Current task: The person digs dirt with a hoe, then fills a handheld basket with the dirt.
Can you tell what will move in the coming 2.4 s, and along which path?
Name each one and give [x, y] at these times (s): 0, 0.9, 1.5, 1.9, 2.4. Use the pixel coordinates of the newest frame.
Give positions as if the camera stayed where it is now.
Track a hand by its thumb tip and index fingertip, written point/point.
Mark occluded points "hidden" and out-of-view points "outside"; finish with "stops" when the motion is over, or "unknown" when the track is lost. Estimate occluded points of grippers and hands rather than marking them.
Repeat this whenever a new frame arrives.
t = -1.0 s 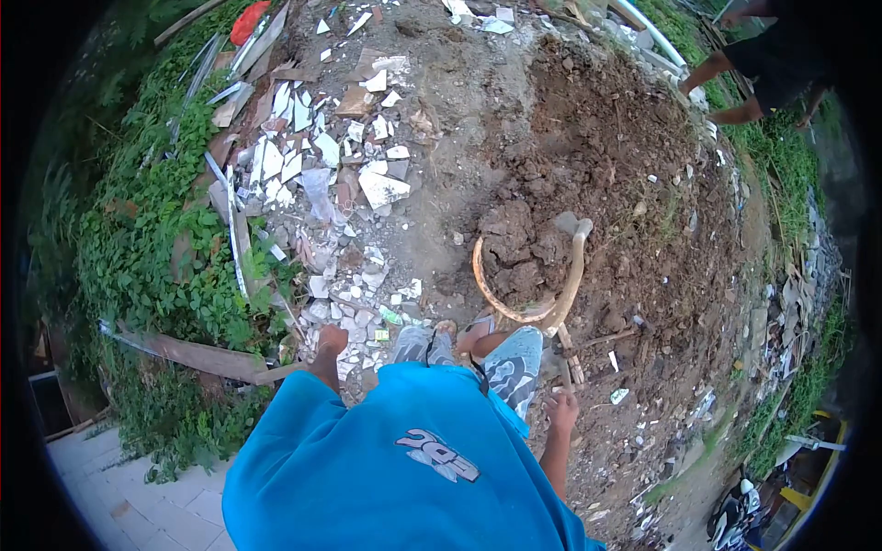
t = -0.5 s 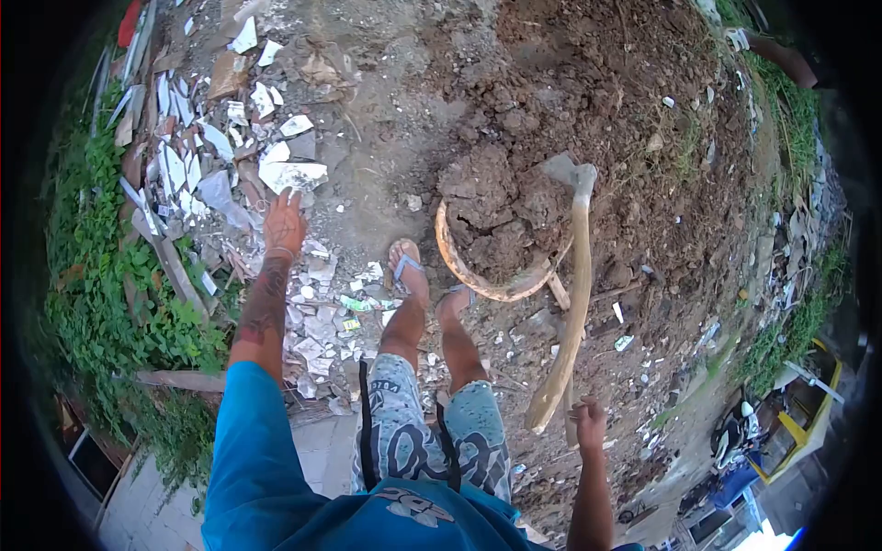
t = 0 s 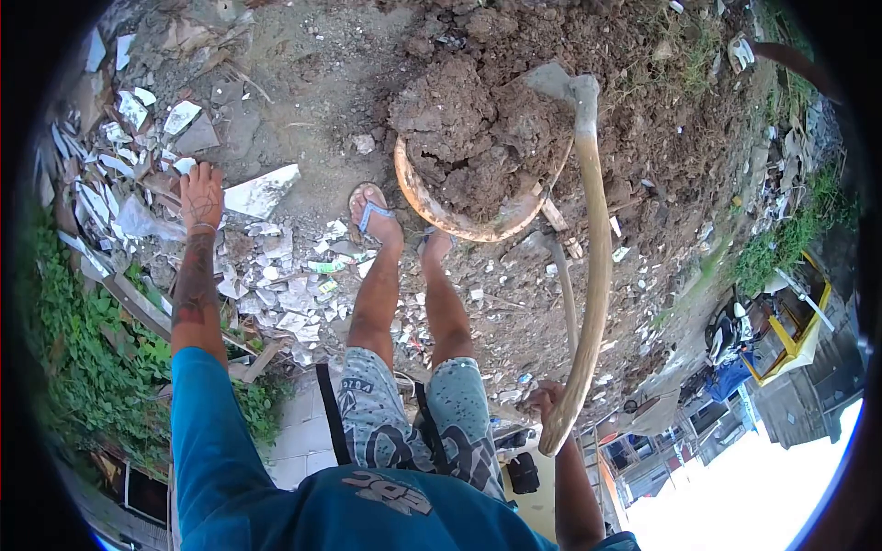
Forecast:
white broken tile shard: [260, 193] [327, 198] [574, 269] [631, 134] [606, 117]
hoe with long wooden handle: [599, 248] [599, 248] [599, 248] [586, 189] [527, 180]
left hand: [221, 190]/[218, 175] [319, 218]/[315, 216] [552, 271]/[535, 265] [595, 398]/[567, 365] [557, 387]/[545, 387]
right hand: [544, 395]/[543, 387] [533, 376]/[535, 371] [578, 261]/[581, 247] [641, 138]/[643, 134] [611, 117]/[607, 111]

